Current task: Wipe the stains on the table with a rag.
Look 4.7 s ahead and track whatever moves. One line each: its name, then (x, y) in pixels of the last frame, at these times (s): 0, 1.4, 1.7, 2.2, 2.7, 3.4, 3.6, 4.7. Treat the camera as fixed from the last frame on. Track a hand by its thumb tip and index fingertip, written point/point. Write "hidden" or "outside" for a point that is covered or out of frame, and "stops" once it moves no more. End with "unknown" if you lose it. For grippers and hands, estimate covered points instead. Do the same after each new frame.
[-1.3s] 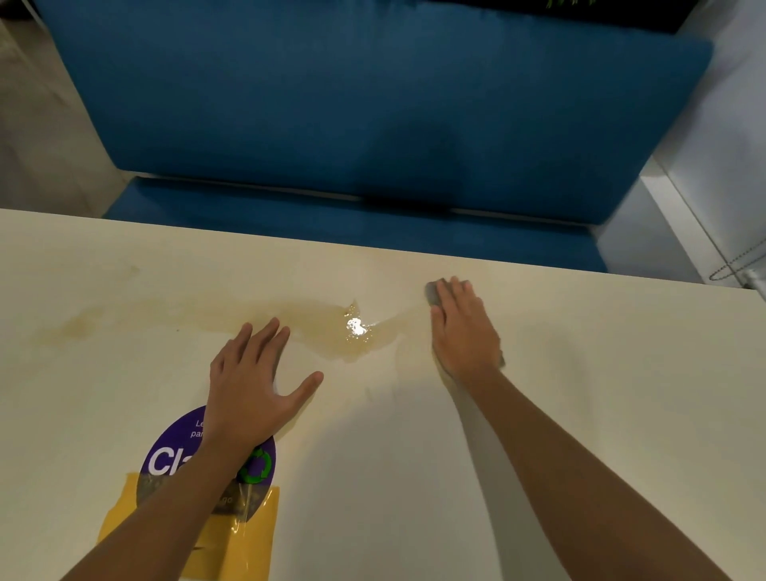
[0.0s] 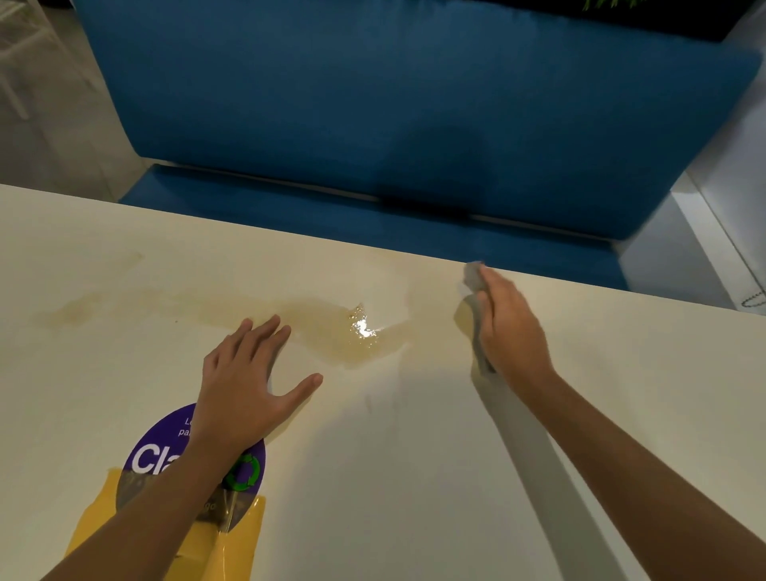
gray folded rag: (478, 285) (380, 304) (398, 329) (342, 296) (416, 279) (394, 323) (350, 342) (404, 439)
left hand: (316, 372)/(288, 331) (316, 371)/(287, 329) (315, 370)/(288, 326) (314, 371)/(287, 324) (313, 371)/(287, 322) (306, 374)/(286, 326) (293, 391)/(281, 353) (252, 451)/(252, 401)
right hand: (482, 290)/(479, 263) (381, 310)/(385, 276) (404, 340)/(396, 314) (345, 301)/(343, 271) (416, 283)/(419, 261) (394, 332)/(400, 300) (349, 353)/(353, 319) (393, 462)/(414, 435)

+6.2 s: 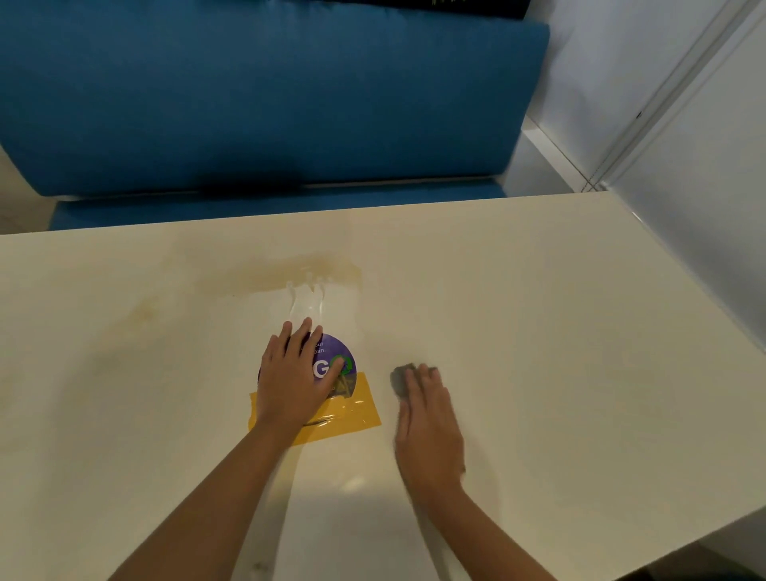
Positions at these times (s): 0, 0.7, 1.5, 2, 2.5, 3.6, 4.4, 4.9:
gray folded rag: (405, 383) (399, 404) (411, 456) (459, 470) (507, 498) (522, 480) (401, 432) (399, 424)
left hand: (341, 356)/(315, 339) (333, 400)/(312, 372) (332, 409)/(311, 376) (326, 436)/(309, 393) (326, 437)/(311, 394) (327, 435)/(312, 395) (277, 432)/(272, 400) (278, 431)/(275, 399)
right hand: (412, 395)/(409, 374) (413, 419)/(402, 388) (420, 477)/(410, 443) (454, 489)/(465, 456) (508, 517)/(515, 475) (519, 487)/(524, 450) (392, 446)/(400, 412) (394, 442)/(397, 412)

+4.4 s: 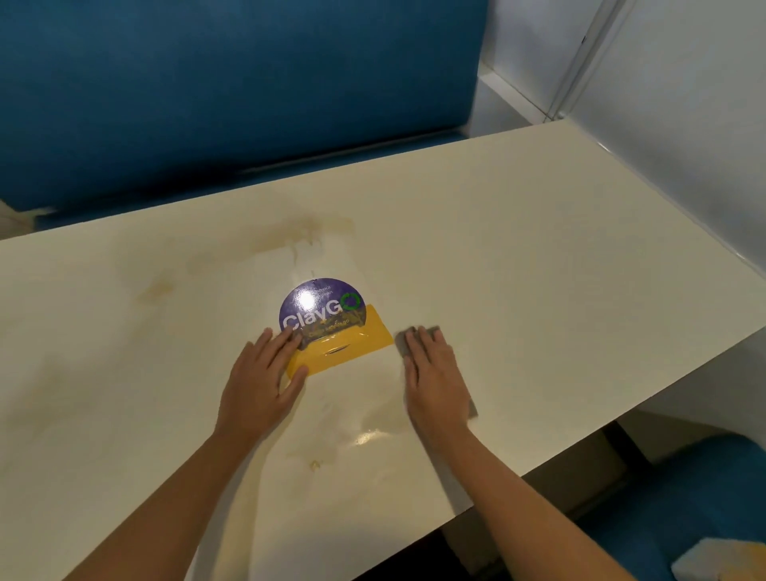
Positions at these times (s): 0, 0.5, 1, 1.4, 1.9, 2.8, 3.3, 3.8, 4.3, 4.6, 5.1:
gray folded rag: (412, 345) (409, 341) (401, 356) (394, 422) (365, 416) (363, 364) (334, 388) (307, 373) (306, 316) (330, 314) (309, 304)
left hand: (306, 360)/(294, 343) (306, 359)/(296, 340) (306, 359)/(296, 340) (306, 359)/(296, 341) (305, 360)/(297, 341) (262, 376)/(240, 349) (262, 374)/(241, 351) (262, 373)/(241, 353) (263, 372)/(241, 353) (249, 354)/(234, 340) (250, 301)/(232, 292)
right hand: (406, 356)/(407, 331) (407, 353)/(405, 333) (407, 367)/(400, 345) (403, 437)/(387, 409) (363, 435)/(363, 404) (369, 371)/(366, 350) (343, 398)/(333, 375) (313, 380)/(310, 360) (307, 321)/(307, 297) (338, 320)/(327, 304) (314, 314)/(299, 297)

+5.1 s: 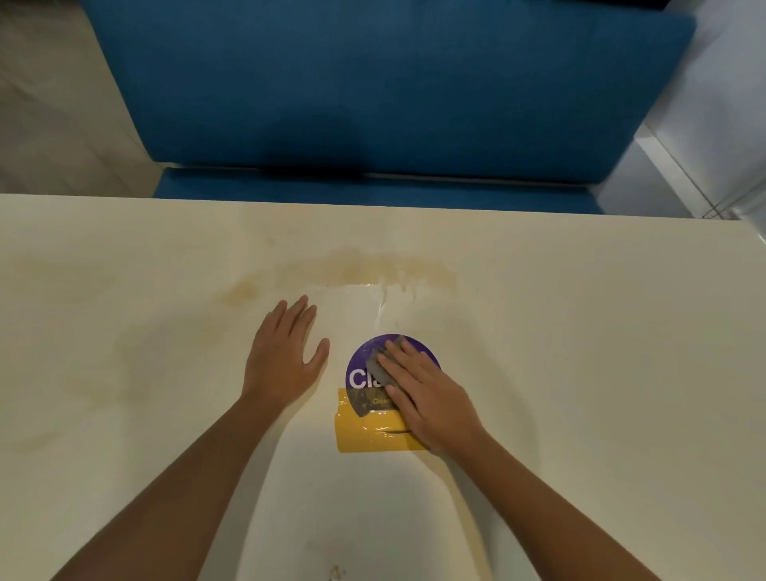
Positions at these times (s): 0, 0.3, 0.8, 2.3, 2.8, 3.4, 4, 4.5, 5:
gray folded rag: (384, 365) (444, 321) (407, 332) (411, 308) (400, 273) (431, 249) (489, 238) (420, 224) (477, 223)
left hand: (324, 338)/(308, 316) (326, 334)/(311, 310) (329, 333)/(312, 309) (333, 329)/(313, 312) (333, 330)/(312, 311) (325, 295)/(293, 265) (326, 296)/(293, 270) stops
right hand: (388, 381)/(376, 351) (437, 327)/(444, 300) (410, 346)/(399, 319) (418, 319)/(407, 300) (401, 280)/(398, 254) (428, 254)/(436, 230) (487, 243)/(489, 223) (418, 226)/(428, 208) (479, 224)/(483, 211)

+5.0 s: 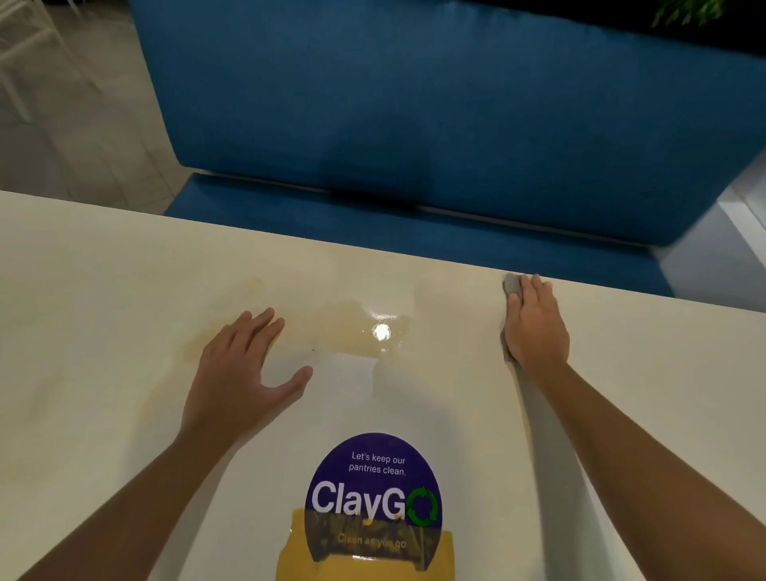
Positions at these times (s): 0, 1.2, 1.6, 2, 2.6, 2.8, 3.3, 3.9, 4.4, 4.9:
gray folded rag: (515, 290) (412, 278) (437, 299) (383, 280) (393, 267) (353, 294) (400, 266) (423, 305) (365, 339) (295, 347)
left hand: (308, 367)/(278, 324) (306, 366)/(277, 323) (305, 368)/(277, 325) (305, 366)/(277, 324) (306, 366)/(279, 324) (306, 366)/(277, 323) (307, 366)/(280, 323) (303, 365)/(278, 324) (296, 366)/(283, 333) (213, 411)/(207, 371)
right hand: (518, 293)/(525, 275) (399, 290)/(405, 268) (438, 315)/(425, 295) (381, 293)/(375, 265) (386, 291)/(387, 247) (356, 303)/(348, 277) (394, 299)/(398, 245) (419, 315)/(429, 287) (367, 353)/(360, 329) (292, 374)/(289, 351)

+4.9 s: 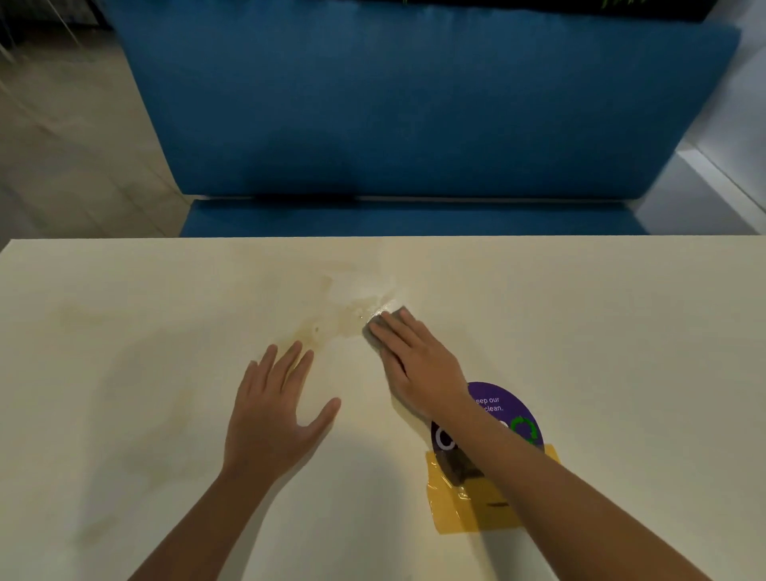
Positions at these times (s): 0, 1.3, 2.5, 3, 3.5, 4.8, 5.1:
gray folded rag: (382, 327) (362, 367) (397, 431) (440, 467) (390, 546) outside outside
left hand: (335, 389)/(305, 364) (334, 397)/(306, 361) (328, 402)/(308, 355) (308, 479)/(302, 438) (310, 477)/(302, 436) (306, 553)/(305, 484) (304, 551)/(303, 484)
right hand: (387, 349)/(374, 333) (360, 390)/(350, 366) (387, 458)/(389, 413) (443, 495)/(441, 446) outside/(376, 534) outside outside

